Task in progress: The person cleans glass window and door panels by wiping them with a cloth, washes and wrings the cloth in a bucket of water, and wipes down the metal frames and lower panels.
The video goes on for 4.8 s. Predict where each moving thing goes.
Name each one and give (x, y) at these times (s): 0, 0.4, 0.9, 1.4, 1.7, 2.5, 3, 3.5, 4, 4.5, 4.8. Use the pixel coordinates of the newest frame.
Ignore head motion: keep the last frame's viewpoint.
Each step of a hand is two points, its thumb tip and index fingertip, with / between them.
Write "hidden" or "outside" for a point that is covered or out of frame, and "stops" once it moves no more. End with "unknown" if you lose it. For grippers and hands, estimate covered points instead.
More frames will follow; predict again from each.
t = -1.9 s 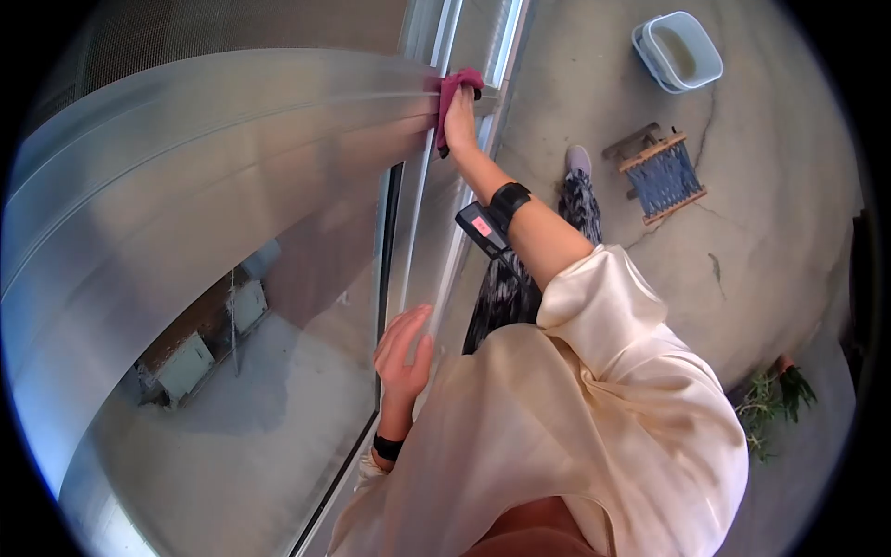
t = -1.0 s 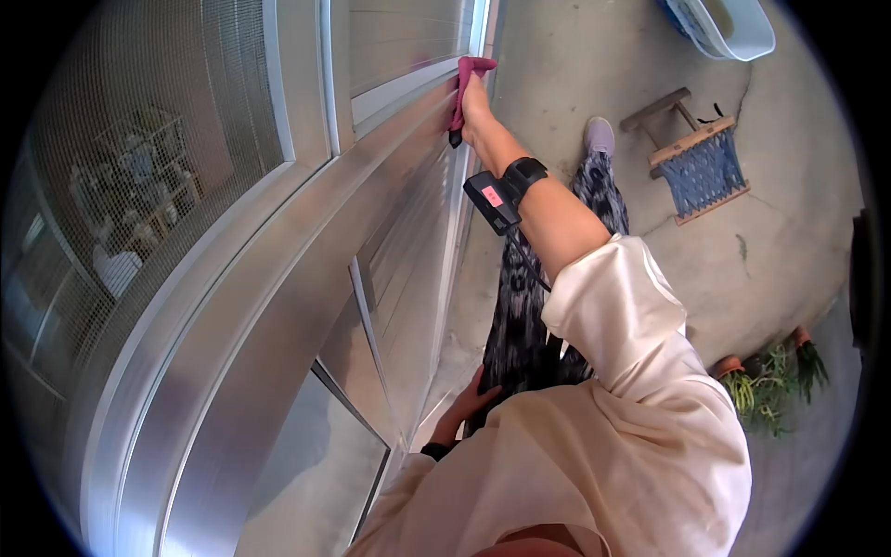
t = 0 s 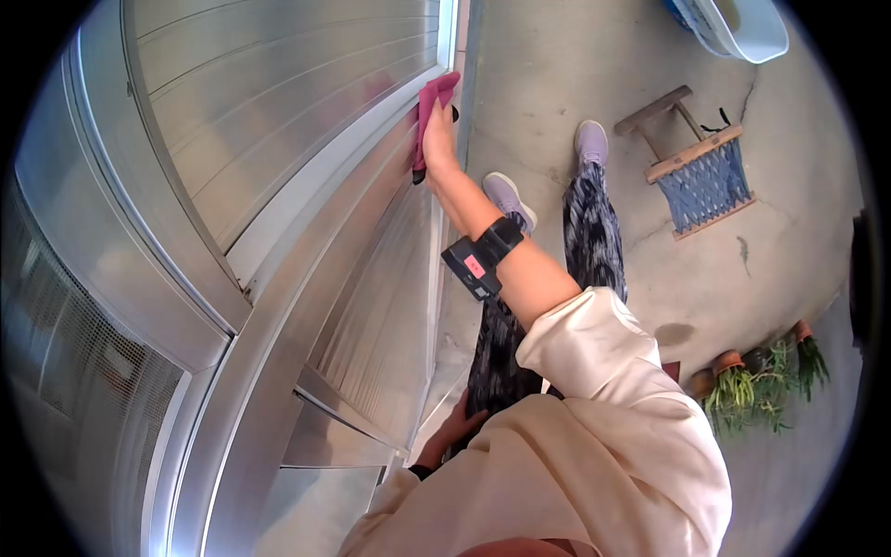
magenta and black cleaning cloth: (430, 104) (423, 117) (269, 524) (615, 518) (713, 500) outside outside hidden hidden hidden outside
white and blue plastic bucket: (732, 25) (732, 25) (732, 25) (732, 25) (732, 25) outside outside outside hidden hidden hidden
left hand: (486, 414)/(467, 388) (491, 411)/(469, 386) (488, 416)/(483, 396) (504, 545)/(637, 458) (637, 503)/(682, 371) outside outside unknown
right hand: (436, 94)/(439, 95) (426, 105)/(432, 106) (297, 550)/(264, 477) (694, 542)/(674, 476) unknown

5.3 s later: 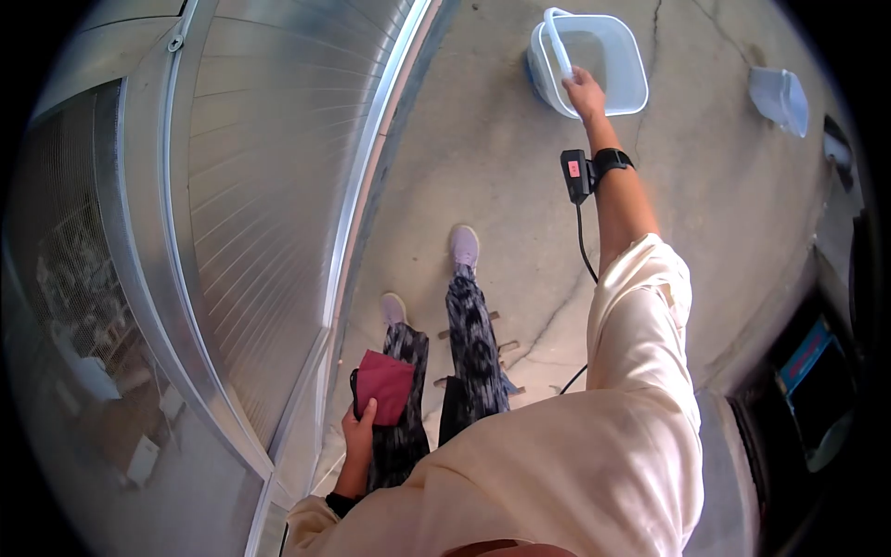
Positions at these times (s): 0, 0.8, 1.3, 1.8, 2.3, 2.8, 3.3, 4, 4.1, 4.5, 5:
magenta and black cleaning cloth: (384, 386) (360, 391) (377, 363) (375, 376) (374, 377) (374, 385) (360, 430) (269, 550) (260, 545) (267, 527) (187, 532)
white and blue plastic bucket: (586, 65) hidden hidden (580, 295) stops
wooden folding stool with blue woven seat: (504, 373) (506, 383) (459, 375) (465, 356) (458, 373) stops
left hand: (372, 400)/(374, 392) (349, 396)/(353, 387) (360, 371)/(362, 367) (359, 386)/(364, 380) (360, 386)/(367, 378) (357, 393)/(365, 378) (341, 442)/(342, 418) (319, 462)/(313, 445) (320, 446)/(314, 430) (319, 441)/(313, 427) (328, 419)/(323, 406)
right hand: (562, 79)/(573, 66) (509, 387)/(518, 369) (504, 387)/(505, 377) (520, 337)/(522, 331) (463, 365)/(461, 343) (433, 408)/(425, 404) (398, 433)/(380, 428) (282, 539)/(267, 549) (270, 527)/(265, 548) (273, 514)/(271, 532) (208, 488)/(192, 537)

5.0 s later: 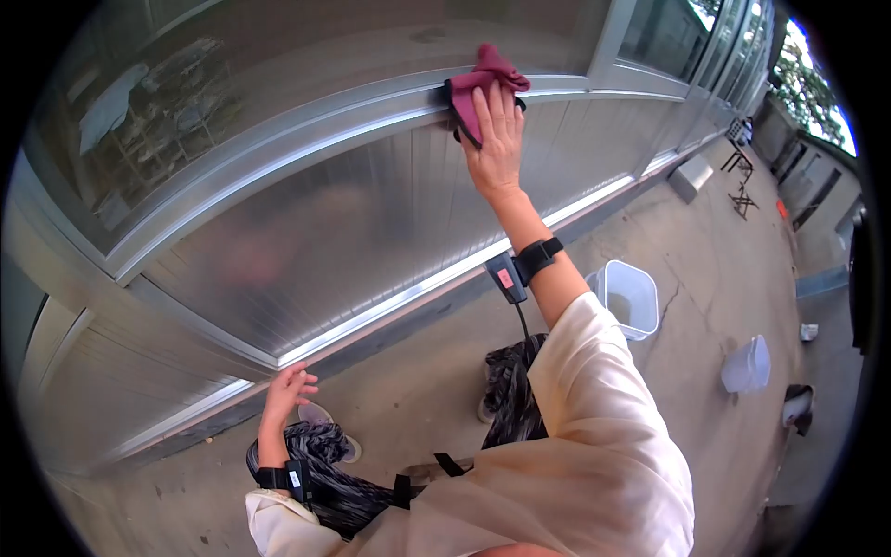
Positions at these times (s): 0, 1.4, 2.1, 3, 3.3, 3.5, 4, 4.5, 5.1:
magenta and black cleaning cloth: (484, 91) (588, 92) (619, 110) (573, 178) (388, 301) (327, 372) (359, 364) (585, 132) (570, 114)
left hand: (302, 372)/(305, 364) (321, 370)/(323, 361) (319, 370)/(321, 363) (319, 374)/(320, 366) (320, 370)/(313, 344) (302, 373)/(314, 346) (326, 352)/(354, 346) (258, 397)/(270, 380) (240, 402)/(256, 382)
right hand: (461, 131)/(477, 89) (594, 97)/(596, 80) (633, 102)/(630, 95) (577, 149)/(563, 143) (402, 259)/(387, 251) (314, 336)/(299, 321) (349, 359)/(347, 325) (597, 107)/(592, 104) (567, 83)/(581, 77)

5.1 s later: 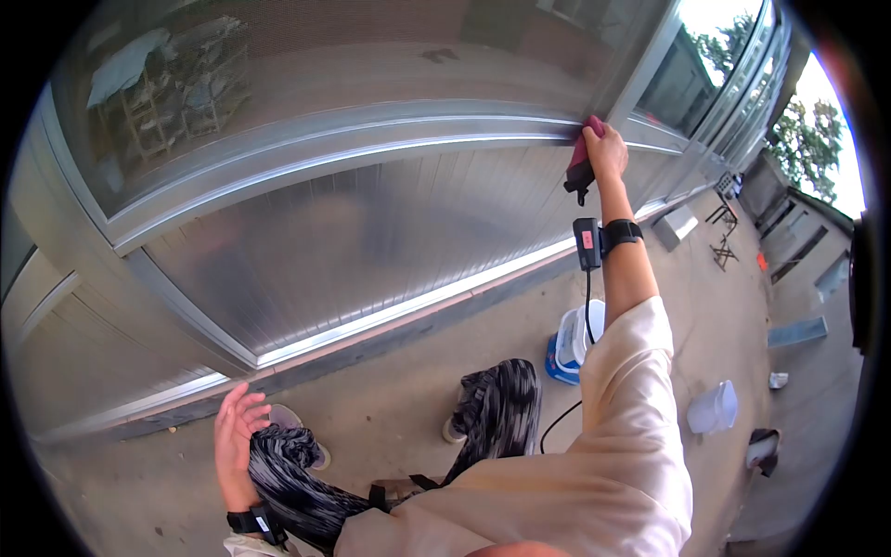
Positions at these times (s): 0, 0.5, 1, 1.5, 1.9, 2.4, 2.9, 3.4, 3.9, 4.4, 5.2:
magenta and black cleaning cloth: (583, 156) (410, 171) (134, 253) (271, 390) (314, 381) (342, 409) (51, 272) (147, 305) (123, 263) (223, 353) (252, 366)
left hand: (227, 402)/(243, 383) (221, 419)/(236, 396) (213, 418)/(225, 397) (231, 414)/(238, 383) (288, 388)/(281, 393) (297, 394)/(269, 364) (63, 284)/(51, 253) (185, 323)/(142, 301) (99, 228)/(54, 209) (234, 345)/(199, 346) (237, 359)/(243, 364)
right hand: (586, 126)/(600, 122) (395, 131)/(416, 112) (117, 235)/(118, 218) (264, 358)/(255, 348) (329, 371)/(316, 352) (333, 376)/(318, 376) (398, 344)/(379, 339) (418, 331)/(408, 333) (426, 330)/(416, 330) stops

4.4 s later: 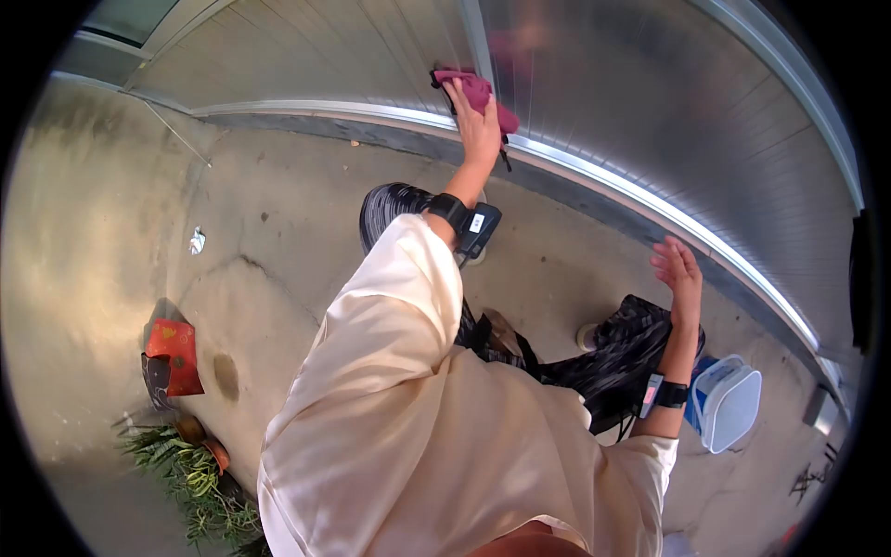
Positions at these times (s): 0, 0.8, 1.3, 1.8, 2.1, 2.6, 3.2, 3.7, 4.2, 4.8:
magenta and black cleaning cloth: (475, 99) (487, 135) (526, 115) (561, 166) (611, 9) outside (661, 100) (539, 126) (537, 131) (530, 128)
left hand: (493, 99)/(452, 78) (478, 119)/(478, 127) (501, 88)/(518, 89) (561, 131)/(572, 132) (496, 95)/(511, 99) (476, 70)/(497, 73) (497, 81)/(514, 83) (539, 99)/(551, 94) (539, 107)/(552, 102) (529, 102)/(542, 101)
right hand: (674, 244)/(666, 236) (678, 249)/(671, 241) (673, 247)/(666, 239) (557, 170)/(574, 146) (612, 26)/(637, 2) outside (657, 107)/(672, 92) (551, 45)/(546, 21) outside outside

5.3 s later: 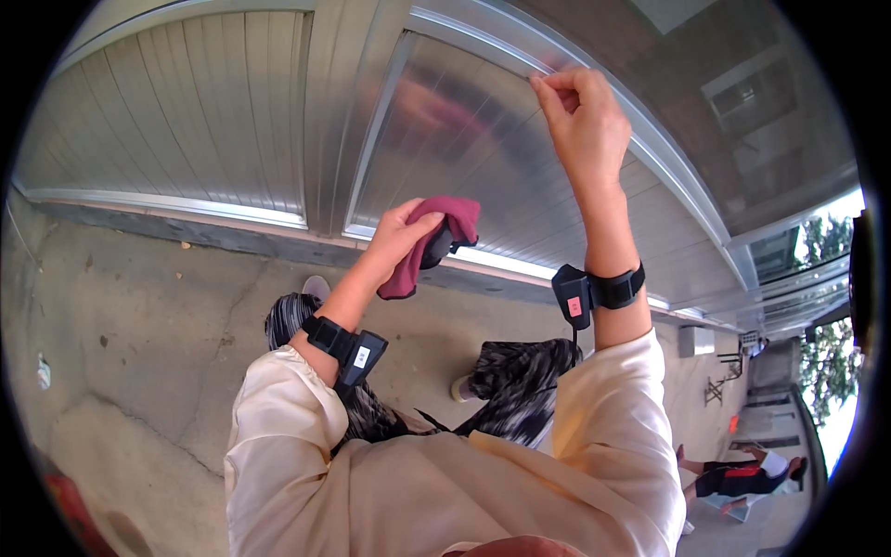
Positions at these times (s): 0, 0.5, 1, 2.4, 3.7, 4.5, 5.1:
magenta and black cleaning cloth: (434, 238) (434, 237) (432, 237) (438, 64) (378, 113) (378, 99) (379, 124)
left hand: (440, 215)/(444, 207) (438, 211)/(441, 205) (437, 212)/(440, 206) (376, 171)/(379, 157) (370, 181)/(338, 143) (368, 174)/(349, 144) (359, 180)/(349, 157)
right hand: (540, 83)/(557, 91) (539, 83)/(556, 90) (536, 81)/(554, 87) (440, 92)/(423, 71) (406, 84)/(419, 54) (393, 78)/(416, 53) (398, 91)/(433, 62)

